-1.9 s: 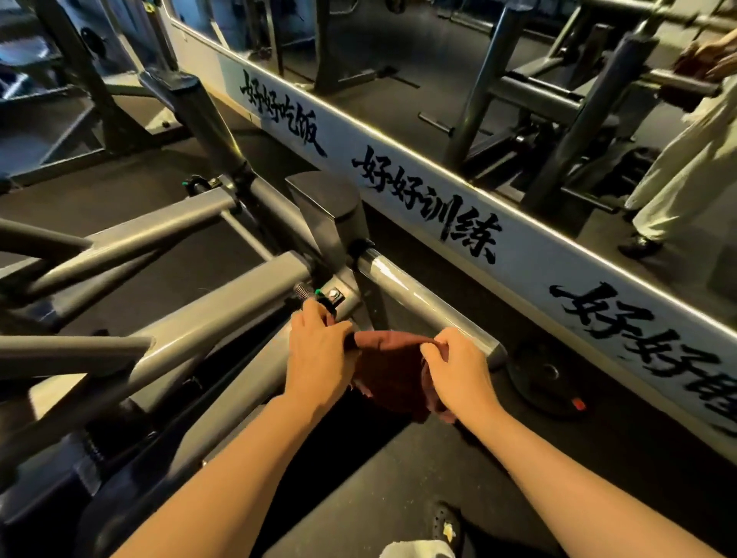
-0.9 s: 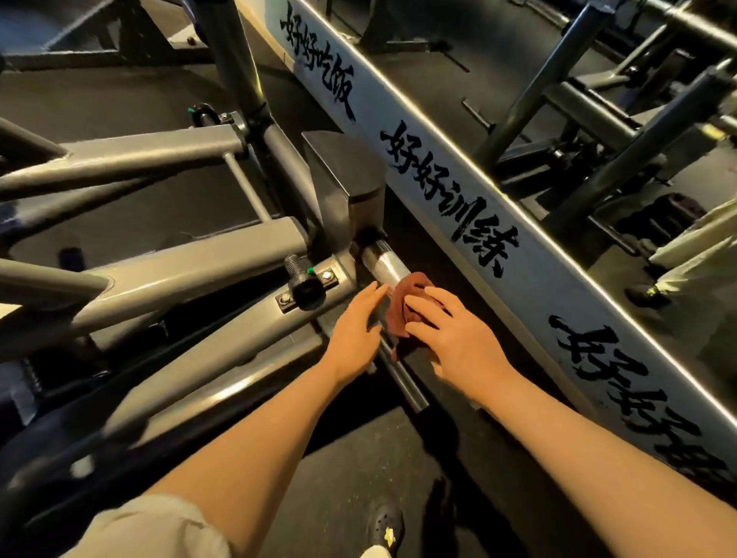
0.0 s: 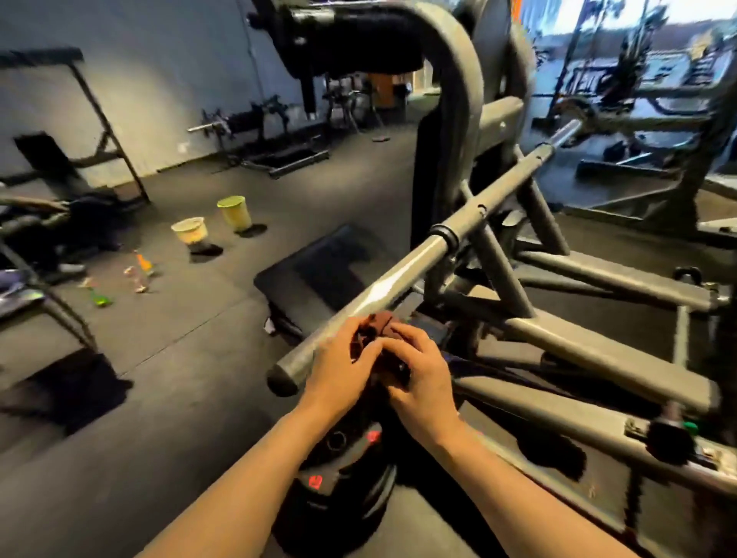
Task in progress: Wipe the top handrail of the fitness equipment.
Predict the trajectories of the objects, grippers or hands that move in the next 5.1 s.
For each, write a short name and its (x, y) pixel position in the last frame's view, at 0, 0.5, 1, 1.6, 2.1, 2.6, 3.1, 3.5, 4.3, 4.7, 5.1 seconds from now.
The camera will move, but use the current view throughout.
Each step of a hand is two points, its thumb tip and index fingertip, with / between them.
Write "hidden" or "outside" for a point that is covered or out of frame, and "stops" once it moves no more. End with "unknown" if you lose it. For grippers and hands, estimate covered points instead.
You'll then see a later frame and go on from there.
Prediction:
dark red cleaning cloth: (377, 336) (354, 304) (373, 279) (398, 246) (395, 123) (440, 107) (444, 134) (437, 145) (425, 220) (430, 217) (417, 237)
left hand: (383, 339)/(381, 318) (294, 345)/(307, 335) (345, 301)/(357, 277) (365, 265)/(381, 244) (383, 141)/(393, 115) (415, 137)/(424, 100) (422, 161)/(438, 111) (424, 175)/(441, 122) (410, 210)/(427, 186) (417, 218)/(433, 195) (399, 239)/(413, 230)
right hand: (380, 379)/(370, 344) (362, 332)/(349, 305) (373, 296)/(368, 283) (393, 261)/(395, 252) (404, 127)/(414, 101) (437, 132)/(450, 117) (441, 155)/(458, 133) (429, 157)/(447, 135) (413, 223)/(427, 215) (417, 220)/(432, 212) (411, 242)/(429, 235)

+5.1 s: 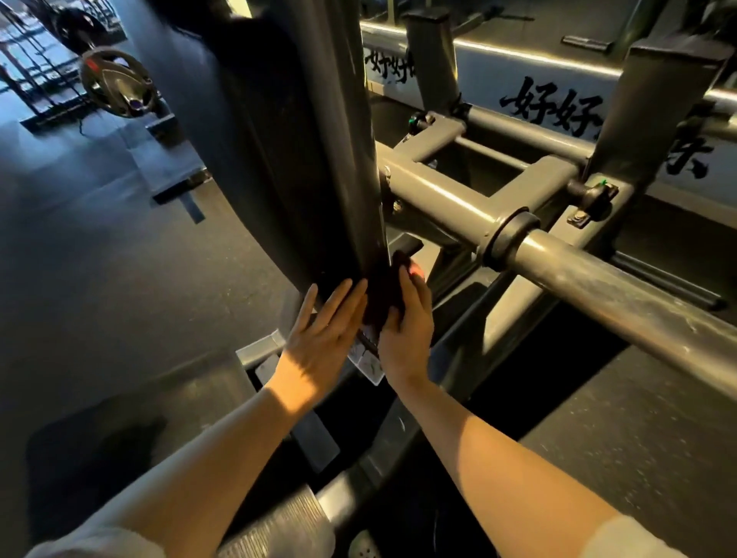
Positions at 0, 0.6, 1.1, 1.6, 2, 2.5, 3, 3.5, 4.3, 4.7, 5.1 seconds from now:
dark red cleaning cloth: (386, 292) (383, 305) (387, 348) (401, 334) (389, 383) (466, 334) (437, 367) (404, 398) (394, 430) stops
left hand: (344, 329)/(363, 293) (350, 324)/(364, 288) (354, 344)/(369, 303) (358, 358)/(371, 313) (375, 368)/(380, 327) (442, 414)/(438, 382) (429, 424)/(418, 392) (421, 416)/(406, 398) (398, 442)/(383, 426) (406, 437)/(399, 422) (407, 436)/(400, 422)
right hand: (392, 306)/(401, 268) (374, 314)/(390, 289) (380, 354)/(380, 337) (402, 343)/(406, 316) (399, 398)/(393, 372) (467, 360)/(464, 337) (450, 384)/(433, 360) (422, 428)/(409, 409) (440, 447)/(419, 424) (430, 437)/(410, 415) (430, 438)/(412, 417)

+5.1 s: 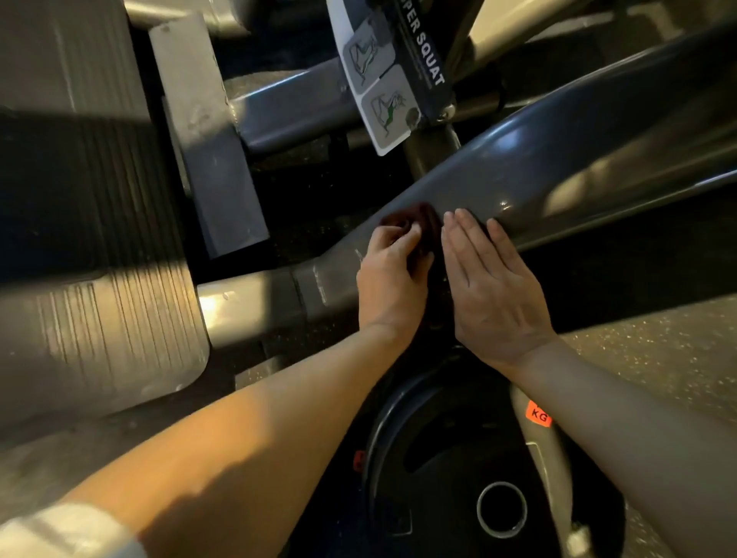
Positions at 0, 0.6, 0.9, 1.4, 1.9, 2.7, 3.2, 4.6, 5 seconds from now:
dark red cleaning cloth: (412, 224) (408, 222) (375, 242) (361, 256) (408, 229) (362, 251) (331, 270) (242, 294) (260, 289)
left hand: (424, 252)/(419, 219) (416, 244)/(411, 215) (381, 251)/(367, 230) (378, 281)/(371, 248) (421, 273)/(418, 236) (380, 269)/(370, 250) (344, 293)/(336, 266) (190, 364)/(196, 316) (187, 353)/(185, 297)
right hand: (471, 276)/(457, 216) (467, 284)/(454, 227) (466, 290)/(449, 230) (427, 289)/(415, 240) (466, 284)/(454, 240) (430, 289)/(409, 240) (420, 297)/(399, 246) (229, 319)/(228, 287) (245, 321)/(244, 279)

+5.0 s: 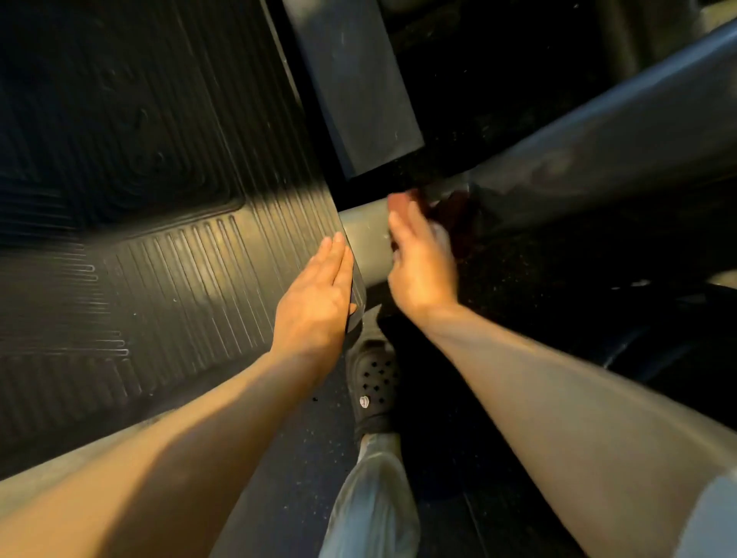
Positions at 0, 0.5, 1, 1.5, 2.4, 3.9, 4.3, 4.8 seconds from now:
dark red cleaning cloth: (417, 213) (382, 232) (458, 187) (621, 189) hidden hidden hidden hidden
left hand: (347, 293)/(343, 226) (342, 305)/(342, 238) (378, 293)/(387, 232) (649, 189)/(581, 168) unknown
right hand: (400, 253)/(395, 201) (391, 286)/(367, 236) (460, 233)/(442, 186) (658, 197)/(619, 173) unknown

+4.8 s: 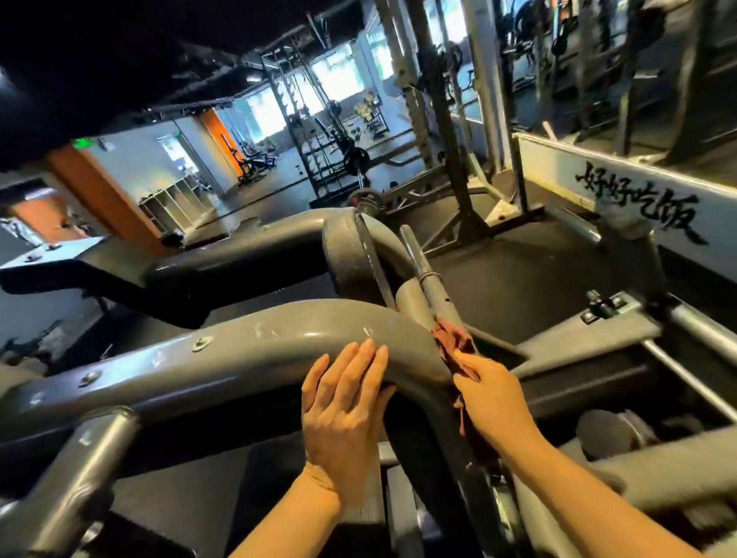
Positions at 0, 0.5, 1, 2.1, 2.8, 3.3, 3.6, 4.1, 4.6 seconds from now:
dark red cleaning cloth: (456, 347) (418, 316) (351, 300) (341, 305) (356, 322) (278, 328) (268, 329) (289, 338) (293, 334)
left hand: (387, 377)/(381, 344) (390, 382)/(382, 348) (351, 369)/(336, 339) (350, 369)/(337, 339) (309, 402)/(305, 364) (247, 383)/(230, 346) stops
right hand: (461, 374)/(441, 359) (410, 341)/(395, 324) (374, 324)/(353, 308) (358, 328)/(335, 303) (355, 372)/(333, 334) (259, 330)/(242, 311) (264, 341)/(252, 323) (270, 331)/(264, 314) (273, 332)/(267, 311)

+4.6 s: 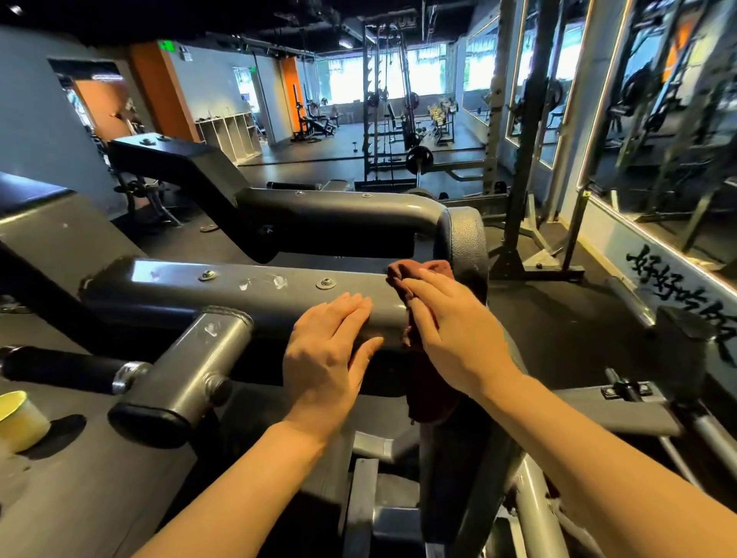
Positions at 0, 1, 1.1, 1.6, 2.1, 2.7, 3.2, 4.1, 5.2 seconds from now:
dark red cleaning cloth: (423, 308) (357, 279) (334, 282) (280, 280) (258, 281) (245, 278) (255, 297) (193, 351) (231, 292)
left hand: (373, 334)/(362, 300) (271, 367)/(288, 311) (251, 357)/(254, 306) (236, 350)/(204, 285) (213, 340)/(179, 294) (219, 338)/(177, 288) (219, 340)/(178, 289) (141, 426)/(125, 312) (194, 369)/(176, 301)
right hand: (411, 300)/(399, 277) (338, 305)/(349, 283) (322, 318)/(323, 291) (276, 319)/(278, 296) (264, 313)/(257, 290) (227, 308)/(228, 282) (268, 320)/(240, 297) (217, 371)/(166, 352) (254, 334)/(215, 300)

